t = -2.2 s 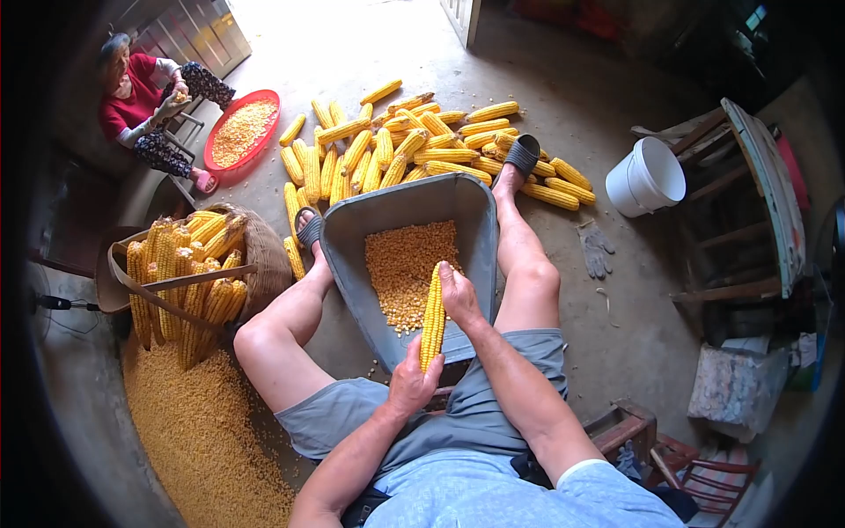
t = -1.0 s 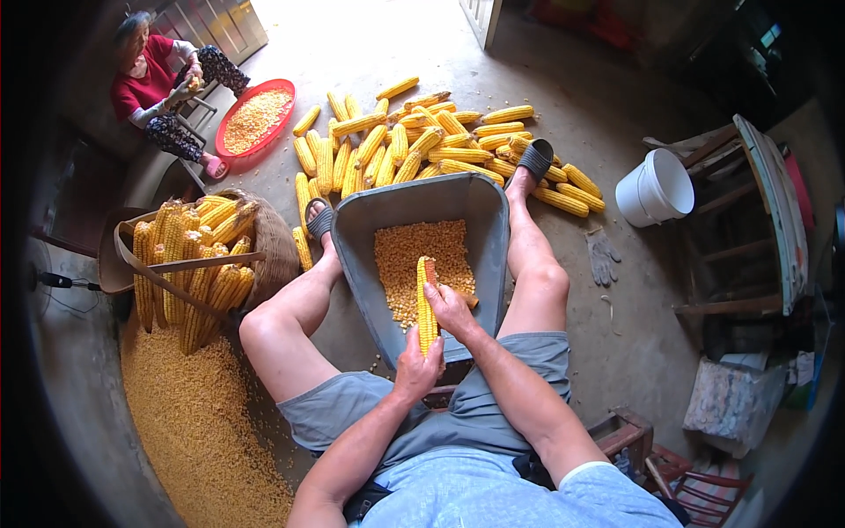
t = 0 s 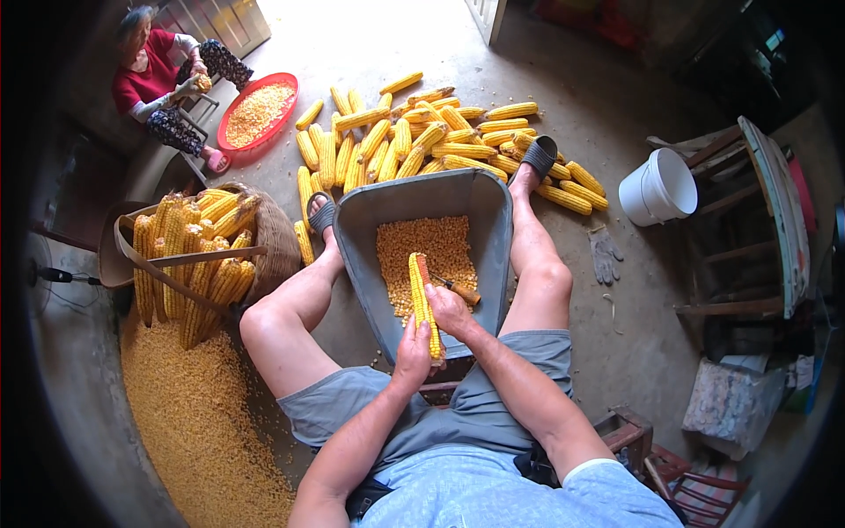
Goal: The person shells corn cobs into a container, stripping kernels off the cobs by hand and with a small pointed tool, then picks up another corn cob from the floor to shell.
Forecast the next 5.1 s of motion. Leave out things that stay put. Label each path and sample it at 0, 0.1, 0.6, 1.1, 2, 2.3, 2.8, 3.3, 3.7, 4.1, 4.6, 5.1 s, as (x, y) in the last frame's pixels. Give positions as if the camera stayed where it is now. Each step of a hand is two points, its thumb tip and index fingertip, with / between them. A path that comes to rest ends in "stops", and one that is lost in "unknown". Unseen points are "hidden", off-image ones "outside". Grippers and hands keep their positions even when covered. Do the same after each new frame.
yellow corn cob with reddish core: (424, 305) (428, 305) (417, 298) (408, 296) (402, 288) (401, 288) (403, 289) (400, 289) (407, 291) (409, 284) (411, 283) (417, 286)
left hand: (423, 323)/(431, 317) (424, 320)/(436, 321) (418, 315)/(428, 311) (408, 312)/(420, 311) (401, 308)/(408, 302) (396, 303)/(413, 303) (397, 304)/(413, 304) (388, 304)/(403, 299) (400, 303)/(416, 301) (399, 303)/(411, 299) (405, 305)/(405, 294) (408, 307)/(409, 295)
right hand: (426, 290)/(428, 299) (430, 293)/(435, 292) (423, 292)/(419, 310) (415, 301)/(418, 313) (417, 311)/(415, 317) (424, 301)/(422, 314) (422, 308)/(424, 316) (410, 320)/(414, 317) (427, 300)/(426, 313) (421, 314)/(422, 316) (417, 312)/(418, 315) (430, 292)/(427, 305)

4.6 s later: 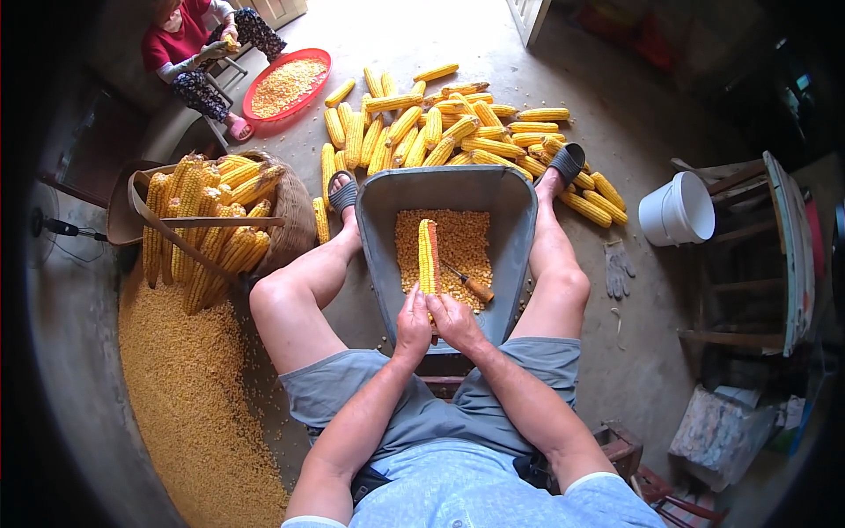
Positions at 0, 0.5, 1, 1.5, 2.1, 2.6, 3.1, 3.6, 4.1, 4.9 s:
yellow corn cob with reddish core: (428, 273) (433, 276) (438, 277) (446, 283) (450, 290) (446, 292) (443, 297) (449, 301) stops
left hand: (419, 295)/(419, 283) (422, 296)/(424, 285) (423, 297)/(434, 286) (433, 306)/(437, 292) (456, 322)/(446, 301) (453, 329)/(450, 307) (448, 327)/(450, 317) (453, 342)/(447, 315) (455, 347)/(442, 314) (453, 346)/(439, 310)
right hand: (431, 302)/(431, 305) (446, 284)/(441, 296) (451, 280)/(450, 286) (449, 277)/(450, 286) (456, 272)/(455, 284) (452, 275)/(451, 286) (454, 272)/(456, 274) (470, 262)/(465, 270) stops

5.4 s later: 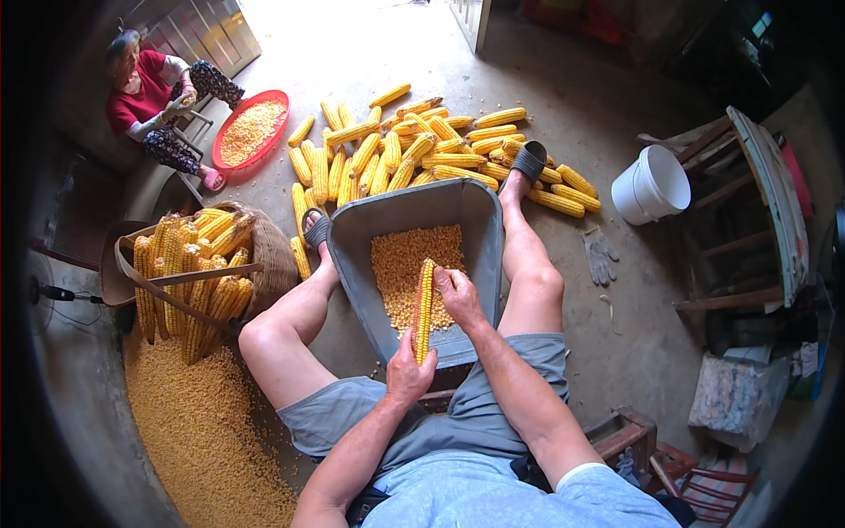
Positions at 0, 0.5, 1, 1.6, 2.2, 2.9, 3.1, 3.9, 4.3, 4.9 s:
yellow corn cob with reddish core: (424, 313) (431, 319) (427, 316) (429, 321) (426, 314) (421, 308) (424, 310) (423, 302) (424, 305) (420, 293)
left hand: (436, 351)/(414, 327) (436, 359)/(419, 341) (442, 355)/(436, 344) (443, 356)/(439, 345) (442, 351)/(433, 340) (434, 342)/(426, 331) (440, 346)/(434, 336) (441, 341)/(426, 326) (436, 350)/(424, 341) (436, 341)/(419, 331)
right hand: (442, 272)/(449, 271) (439, 272)/(449, 288) (444, 271)/(446, 275) (439, 279)/(438, 288) (424, 292)/(432, 302) (416, 304)/(431, 309) (418, 303)/(431, 309) (418, 311)/(429, 312) (421, 304)/(434, 310) (415, 316)/(424, 313)

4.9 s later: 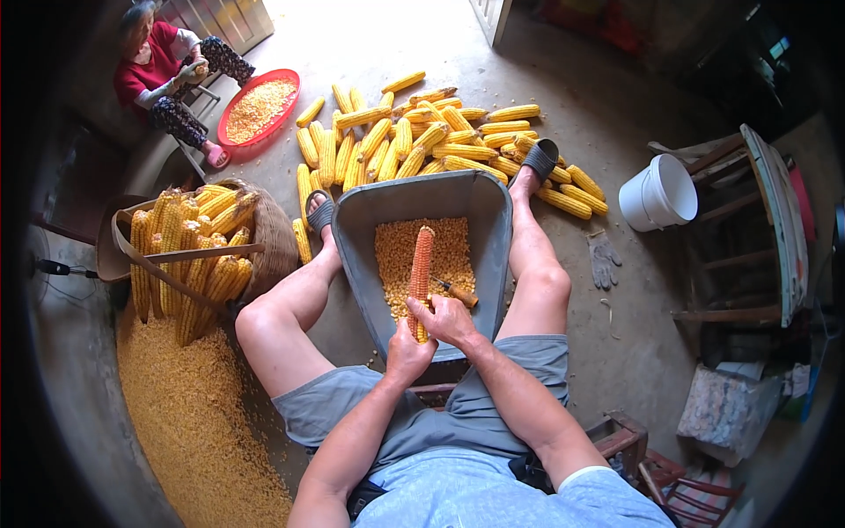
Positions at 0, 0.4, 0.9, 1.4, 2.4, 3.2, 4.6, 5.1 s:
yellow corn cob with reddish core: (420, 285) (418, 280) (413, 284) (403, 279) (441, 287) (460, 290) hidden hidden
left hand: (434, 335)/(417, 324) (432, 337)/(427, 332) (437, 329)/(417, 317) (428, 325)/(416, 307) (445, 341)/(442, 318) (434, 321)/(434, 322) (408, 314)/(410, 312) (419, 333)/(416, 315)
right hand: (415, 308)/(423, 306) (424, 299)/(424, 300) (409, 316)/(423, 317) (416, 302)/(420, 303) (432, 281)/(431, 283) (448, 275)/(450, 280) (478, 222)/(481, 219) (483, 180)/(487, 170)

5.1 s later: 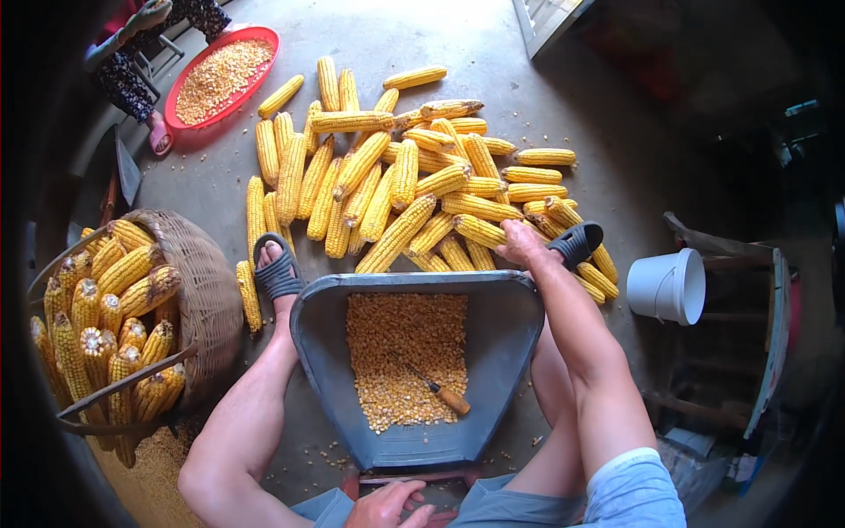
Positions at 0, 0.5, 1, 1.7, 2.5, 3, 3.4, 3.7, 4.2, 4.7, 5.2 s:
plump yellow corn cob: (488, 235) (513, 219) (513, 409) (401, 415) (401, 407) (404, 405) (411, 402) (405, 399) stops
pointed metal tool with wooden handle: (438, 391) (438, 391) (438, 389) (438, 386) (464, 495) (468, 523) (472, 515) (469, 507) (470, 514) (465, 519) (460, 514)
left hand: (427, 510)/(423, 487) (429, 498)/(424, 478) (439, 486)/(415, 446) (393, 412)/(411, 414) (383, 400)/(412, 401) (391, 399)/(413, 399) (406, 400)/(418, 397) (396, 399)/(413, 400) (404, 403)/(423, 402) (390, 401)/(420, 401) (388, 400)/(418, 402)
right hand: (498, 249)/(504, 233) (508, 235)/(520, 217) (531, 402)/(518, 374) (444, 392)/(449, 378) (472, 502)/(474, 481) outside/(478, 511) (476, 522)/(482, 503) (476, 518)/(481, 500) (477, 522)/(482, 504) (472, 526)/(475, 509) (465, 520)/(466, 503)

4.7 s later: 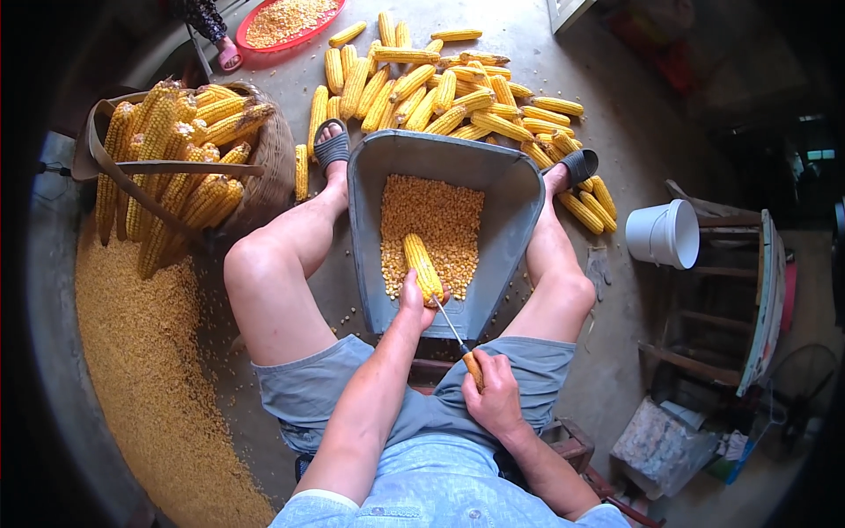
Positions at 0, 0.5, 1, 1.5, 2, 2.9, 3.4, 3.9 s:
plump yellow corn cob: (422, 269) (421, 269) (415, 266) (410, 260) (407, 266) (414, 264) (414, 260) (405, 253)
pointed metal tool with wooden handle: (467, 355) (463, 352) (453, 346) (441, 333) (482, 294) (443, 326) (439, 305) (429, 309)
left hand: (409, 268)/(435, 273) (408, 267)/(433, 275) (404, 272)/(419, 278) (403, 270)/(412, 275) (399, 267)/(411, 276) (401, 265)/(423, 275) (402, 261)/(422, 271) (395, 253)/(411, 262)
right hand: (472, 376)/(477, 352) (466, 370)/(470, 347) (454, 366)/(454, 345) (438, 348)/(441, 328) (487, 301)/(486, 292) (441, 336)/(443, 318) (441, 318)/(443, 304) (428, 319)/(432, 303)

